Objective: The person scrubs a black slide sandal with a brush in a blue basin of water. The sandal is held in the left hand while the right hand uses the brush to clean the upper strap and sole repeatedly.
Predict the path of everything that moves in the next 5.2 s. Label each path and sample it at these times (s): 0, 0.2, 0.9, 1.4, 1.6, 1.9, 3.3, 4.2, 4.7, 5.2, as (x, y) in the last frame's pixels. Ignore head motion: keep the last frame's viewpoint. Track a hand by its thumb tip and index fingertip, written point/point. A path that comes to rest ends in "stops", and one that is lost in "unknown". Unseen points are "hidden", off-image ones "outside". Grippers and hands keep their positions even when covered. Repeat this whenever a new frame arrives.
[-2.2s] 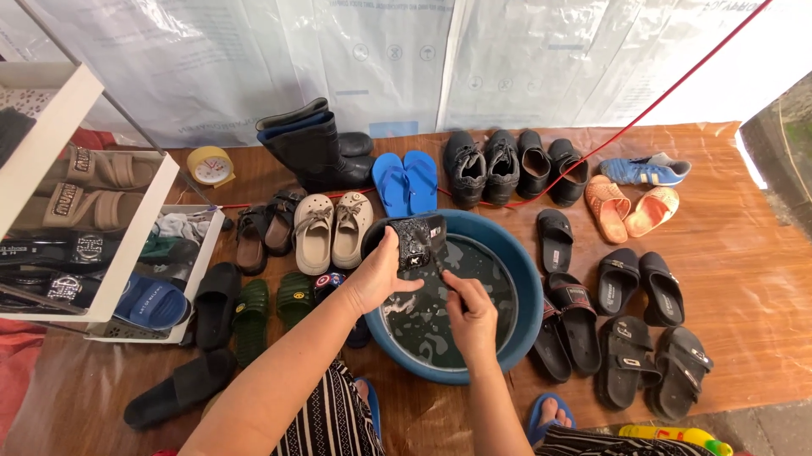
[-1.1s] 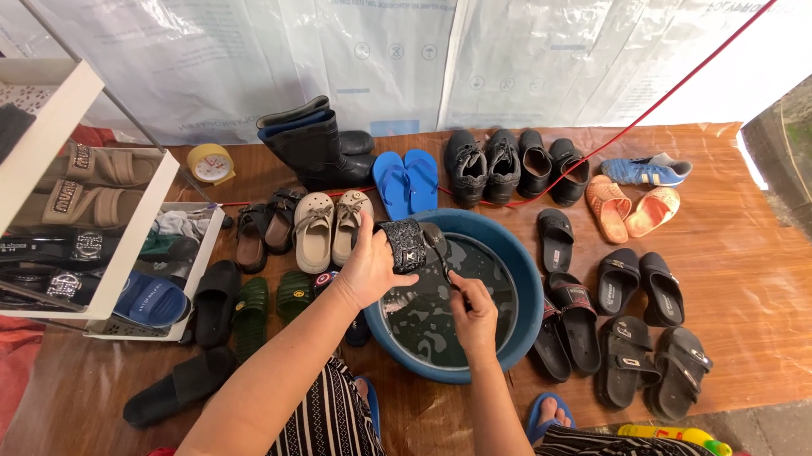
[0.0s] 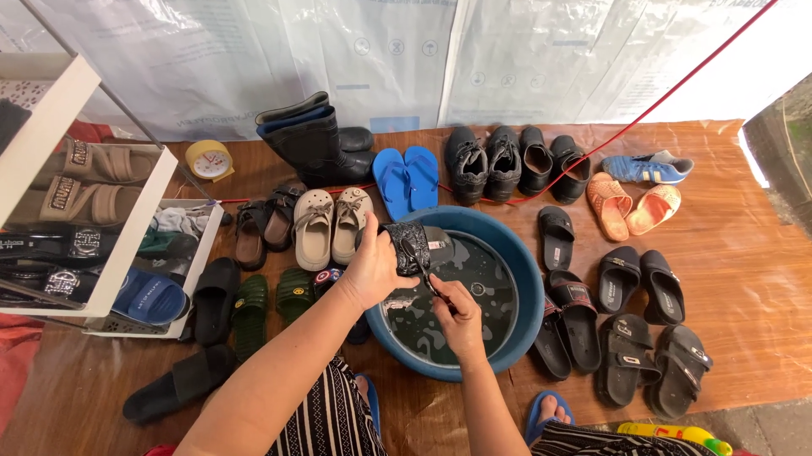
black slide sandal with glittery strap: hidden hidden (398, 237) (399, 236) (397, 239) (405, 243) (419, 265) (408, 249) (401, 242) (404, 243)
small black scrubbing brush: (429, 281) (426, 278) (429, 275) (427, 273) (423, 277) (439, 274) (448, 243) (461, 308) (425, 274) (435, 271)
right hand: (435, 299)/(431, 281) (439, 300)/(435, 282) (437, 299)/(438, 281) (435, 299)/(434, 281) (433, 302)/(431, 283) (447, 296)/(445, 277) (443, 281)/(463, 245) (469, 328)/(467, 310) (435, 295)/(428, 274) (438, 300)/(436, 281)

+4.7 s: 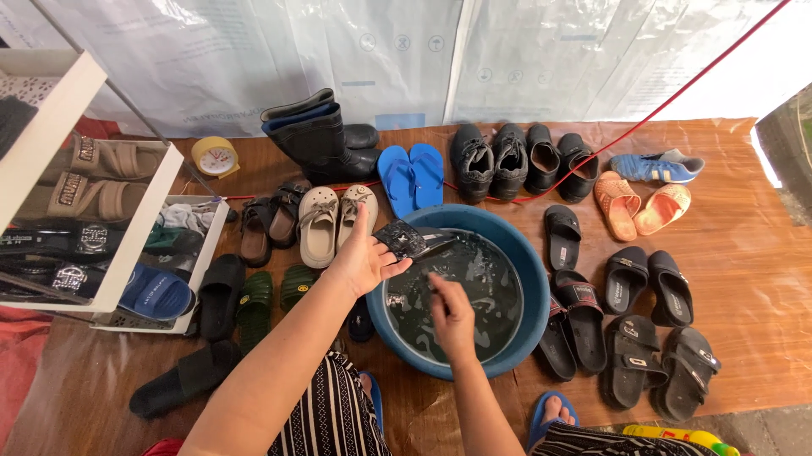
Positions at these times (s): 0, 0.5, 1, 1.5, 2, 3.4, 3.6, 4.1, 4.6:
black slide sandal with glittery strap: (406, 241) (409, 241) (411, 240) (415, 242) (419, 241) stops
small black scrubbing brush: (430, 274) (441, 271) (429, 276) (442, 271) (442, 271) (440, 269) (457, 261) (439, 269) (456, 262)
left hand: (362, 204)/(382, 239) (359, 203)/(383, 242) (379, 205)/(383, 233) (394, 211)/(394, 234) (404, 214)/(398, 231) (425, 230)/(412, 232) (425, 240)/(420, 236) (415, 238)/(417, 245) (405, 236)/(401, 255)
right hand: (440, 295)/(433, 274) (444, 299)/(442, 280) (437, 300)/(431, 279) (449, 298)/(446, 276) (446, 297)/(441, 274) (450, 294)/(446, 270) (462, 293)/(460, 269) (449, 293)/(445, 271) (465, 289)/(459, 268)

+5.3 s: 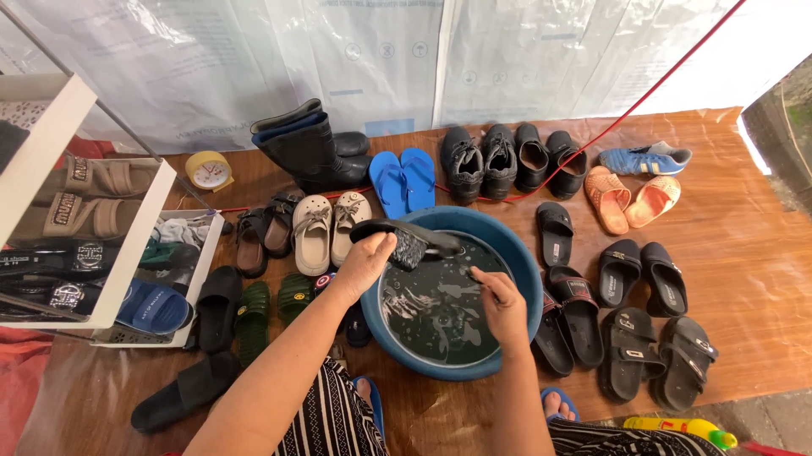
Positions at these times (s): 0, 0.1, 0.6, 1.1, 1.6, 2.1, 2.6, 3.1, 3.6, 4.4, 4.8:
black slide sandal with glittery strap: (407, 242) (405, 241) (421, 266) (408, 246) (407, 244) (408, 246) (405, 244) (406, 244) (408, 246) (405, 239) (404, 239)
small black scrubbing brush: (469, 267) (475, 267) (474, 300) (425, 274) (435, 270) (441, 267) (449, 265) (443, 269) (435, 272) (448, 261) (440, 265)
left hand: (391, 235)/(394, 240) (400, 230)/(391, 237) (409, 243)/(393, 247) (409, 262)/(409, 251) (414, 263)/(416, 256) (416, 267)/(410, 266) (421, 270)/(404, 242) (418, 272)/(409, 246) (420, 273)/(408, 245) (418, 277)/(399, 231) (414, 272)/(392, 222)
right hand: (483, 286)/(473, 269) (493, 294)/(485, 275) (486, 317)/(479, 304) (441, 297)/(430, 276) (452, 297)/(441, 275) (460, 293)/(447, 274) (466, 292)/(455, 274) (456, 293)/(444, 275) (453, 294)/(440, 276) (462, 291)/(453, 271) (450, 291)/(443, 274)

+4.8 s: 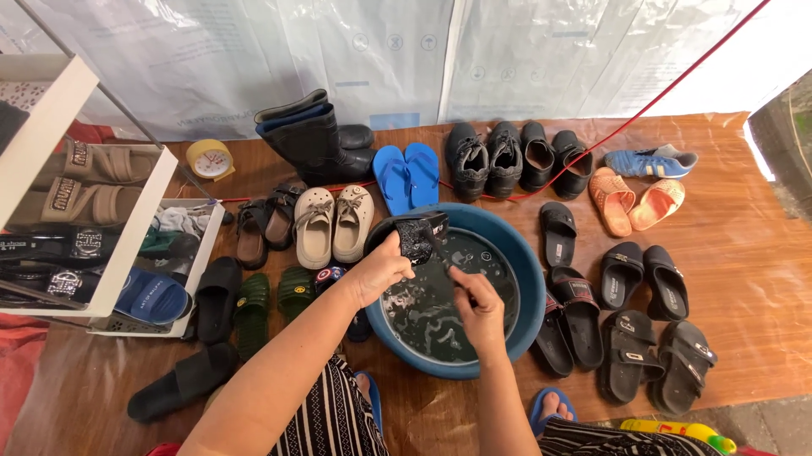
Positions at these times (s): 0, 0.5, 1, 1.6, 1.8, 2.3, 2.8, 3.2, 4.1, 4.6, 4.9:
black slide sandal with glittery strap: (411, 237) (413, 247) (418, 264) (414, 250) (415, 253) (419, 251) (416, 247) (412, 246) (412, 249) (408, 243) (407, 244)
small black scrubbing brush: (447, 263) (478, 282) (488, 264) (455, 271) (451, 270) (454, 269) (443, 274) (442, 274) (449, 269) (430, 278) (429, 276)
left hand: (422, 270)/(399, 218) (421, 274)/(405, 233) (414, 261)/(410, 249) (408, 254)/(407, 253) (409, 256)/(408, 255) (412, 256)/(413, 256) (410, 252)/(408, 253) (404, 250)/(402, 247) (394, 204)/(396, 234) (378, 200)/(386, 228) (373, 198)/(385, 227)
right hand: (456, 291)/(449, 273) (485, 312)/(483, 293) (496, 302)/(490, 279) (468, 295)/(462, 277) (465, 296)/(457, 277) (470, 293)/(460, 275) (459, 295)/(450, 277) (455, 296)/(449, 278) (454, 293)/(447, 271) (444, 296)/(437, 278) (443, 297)/(437, 278)

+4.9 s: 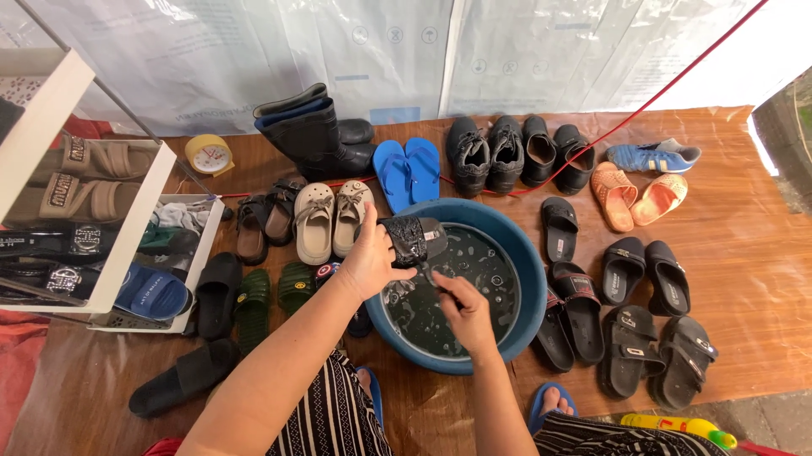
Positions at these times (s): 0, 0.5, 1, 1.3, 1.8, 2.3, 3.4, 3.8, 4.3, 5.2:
black slide sandal with glittery strap: (405, 241) (402, 242) (403, 241) (407, 238) (411, 241) (425, 259) (435, 304) (405, 231) (400, 222) (393, 205)
small black scrubbing brush: (428, 272) (448, 266) (446, 320) (480, 259) (447, 264) (461, 245) (453, 264) (465, 261) (430, 271) (442, 277)
left hand: (371, 194)/(383, 223) (366, 193)/(381, 224) (374, 199)/(387, 225) (377, 202)/(390, 224) (422, 242)/(410, 231) (426, 261)/(420, 251) (449, 268)/(460, 278) (396, 208)/(410, 215) (377, 196)/(392, 196) (372, 186)/(388, 184)
right hand: (442, 293)/(436, 274) (455, 291)/(452, 271) (464, 334)/(457, 321) (491, 296)/(484, 274) (459, 293)/(448, 269) (453, 281)/(463, 262) (462, 301)/(470, 259) (485, 294)/(474, 271) (443, 297)/(433, 274) (463, 305)/(455, 281)

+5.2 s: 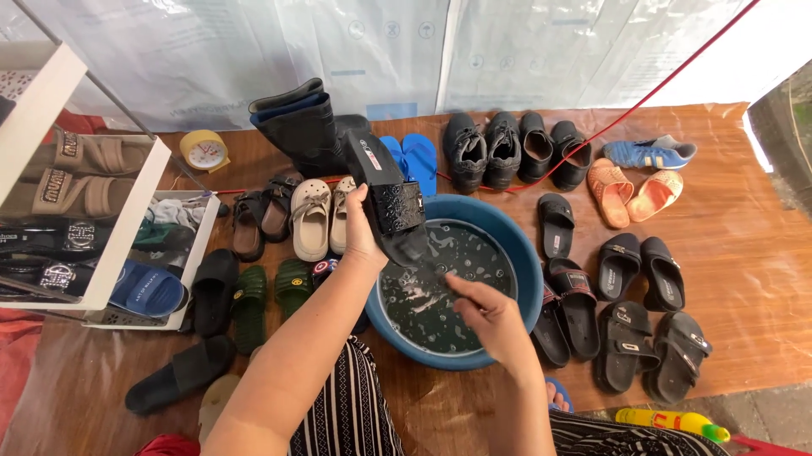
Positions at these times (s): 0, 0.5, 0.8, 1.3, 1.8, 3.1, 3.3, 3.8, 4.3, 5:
black slide sandal with glittery strap: (390, 200) (383, 196) (391, 201) (387, 198) (401, 208) (400, 206) (396, 207) (411, 226) (398, 211) (409, 216)
small black scrubbing brush: (439, 272) (440, 270) (451, 266) (437, 268) (453, 266) (420, 273) (445, 268) (447, 304) (427, 278) (427, 263)
left hand: (369, 181)/(385, 179) (354, 159)/(357, 174) (351, 173)/(374, 175) (364, 164)/(360, 182) (365, 177)/(395, 178) (372, 171)/(401, 173) (374, 171)/(404, 180) (399, 180)/(417, 200) (374, 176)/(404, 188) (391, 181)/(408, 193)
right hand: (460, 300)/(451, 277) (451, 294)/(448, 269) (461, 289)/(459, 270) (452, 288)/(449, 268) (464, 291)/(466, 273) (439, 299)/(434, 274) (470, 299)/(459, 279) (463, 326)/(457, 310) (454, 305)/(439, 278) (440, 292)/(435, 261)

